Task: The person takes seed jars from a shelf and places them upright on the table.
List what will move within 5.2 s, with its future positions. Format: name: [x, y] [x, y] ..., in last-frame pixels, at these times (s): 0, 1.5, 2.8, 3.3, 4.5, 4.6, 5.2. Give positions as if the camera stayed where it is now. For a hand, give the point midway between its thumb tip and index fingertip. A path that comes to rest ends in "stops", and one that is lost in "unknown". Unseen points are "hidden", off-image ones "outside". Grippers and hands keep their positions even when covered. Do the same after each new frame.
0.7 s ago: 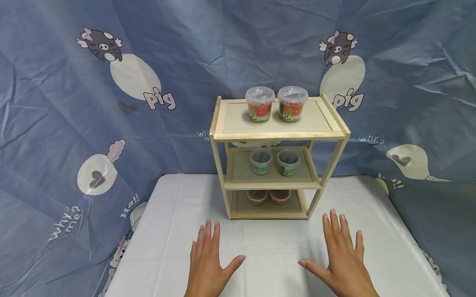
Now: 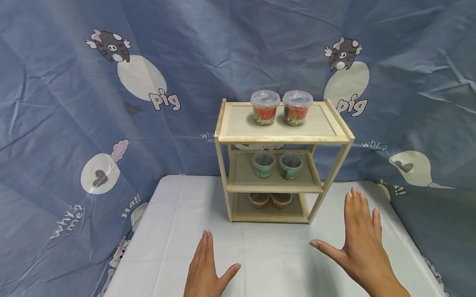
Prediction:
left hand: [218, 249] [216, 225] [211, 197] [213, 191] [221, 175] [221, 175] [227, 172]
right hand: [325, 220] [336, 164] [318, 130] [315, 122] [301, 109] [298, 108] [294, 103]

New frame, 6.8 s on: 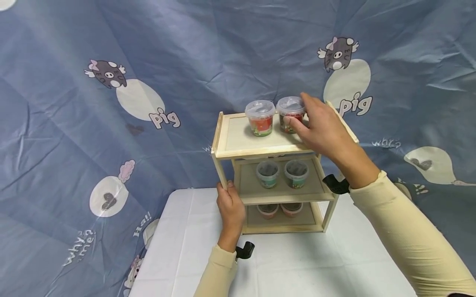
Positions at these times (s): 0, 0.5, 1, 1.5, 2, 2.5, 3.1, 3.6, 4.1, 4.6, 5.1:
clear lidded seed jar with red label: [291, 114] [292, 115] [300, 115] [306, 127] [315, 144] [328, 164] [337, 185] [344, 202] [353, 215] [359, 221] [357, 226]
right hand: [286, 108] [289, 107] [298, 108] [306, 121] [316, 142] [331, 164] [340, 185] [347, 202] [357, 215] [362, 221] [360, 225]

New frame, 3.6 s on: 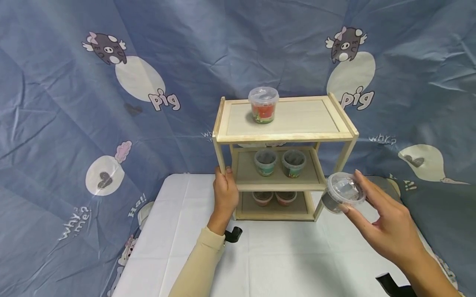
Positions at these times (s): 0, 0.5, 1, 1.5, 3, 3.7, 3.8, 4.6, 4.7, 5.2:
clear lidded seed jar with red label: [343, 192] [350, 206] [354, 212] [352, 217] [349, 232] [347, 240] [347, 241] [347, 248] [347, 249] [345, 255]
right hand: [346, 193] [353, 206] [357, 212] [355, 216] [350, 229] [347, 236] [347, 238] [348, 243] [348, 243] [346, 249]

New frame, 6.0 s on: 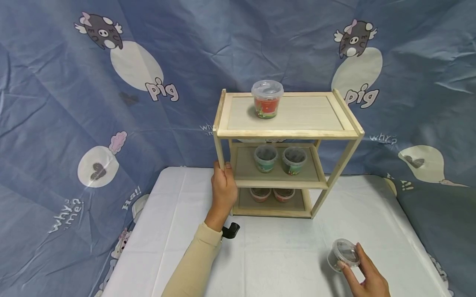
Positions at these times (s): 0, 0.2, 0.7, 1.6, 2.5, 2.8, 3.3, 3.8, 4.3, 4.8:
right hand: [344, 252] [344, 254] [345, 257] [345, 260] [346, 263] [345, 265] [346, 265] [345, 259] [347, 251] [342, 243]

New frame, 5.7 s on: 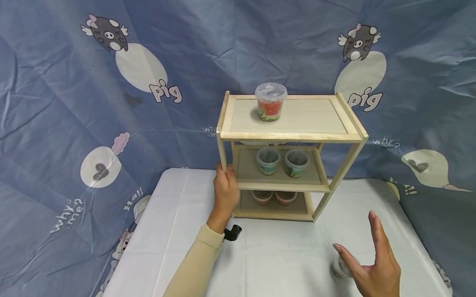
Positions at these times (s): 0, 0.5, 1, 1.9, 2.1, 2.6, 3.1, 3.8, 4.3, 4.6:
right hand: [350, 233] [355, 223] [355, 213] [357, 189] [357, 179] [347, 157] [339, 146] [330, 133] [322, 128] [322, 129]

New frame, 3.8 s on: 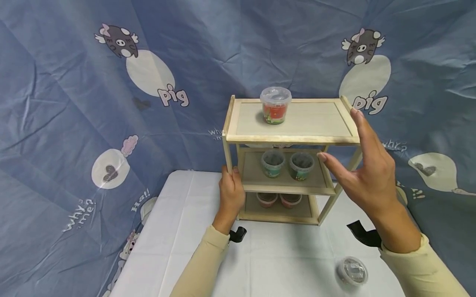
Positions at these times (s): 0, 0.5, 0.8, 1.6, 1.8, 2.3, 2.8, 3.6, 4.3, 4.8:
right hand: [334, 135] [326, 130] [326, 132] [318, 126] [312, 121] [299, 114] [290, 99] [270, 94] [267, 97] [273, 93]

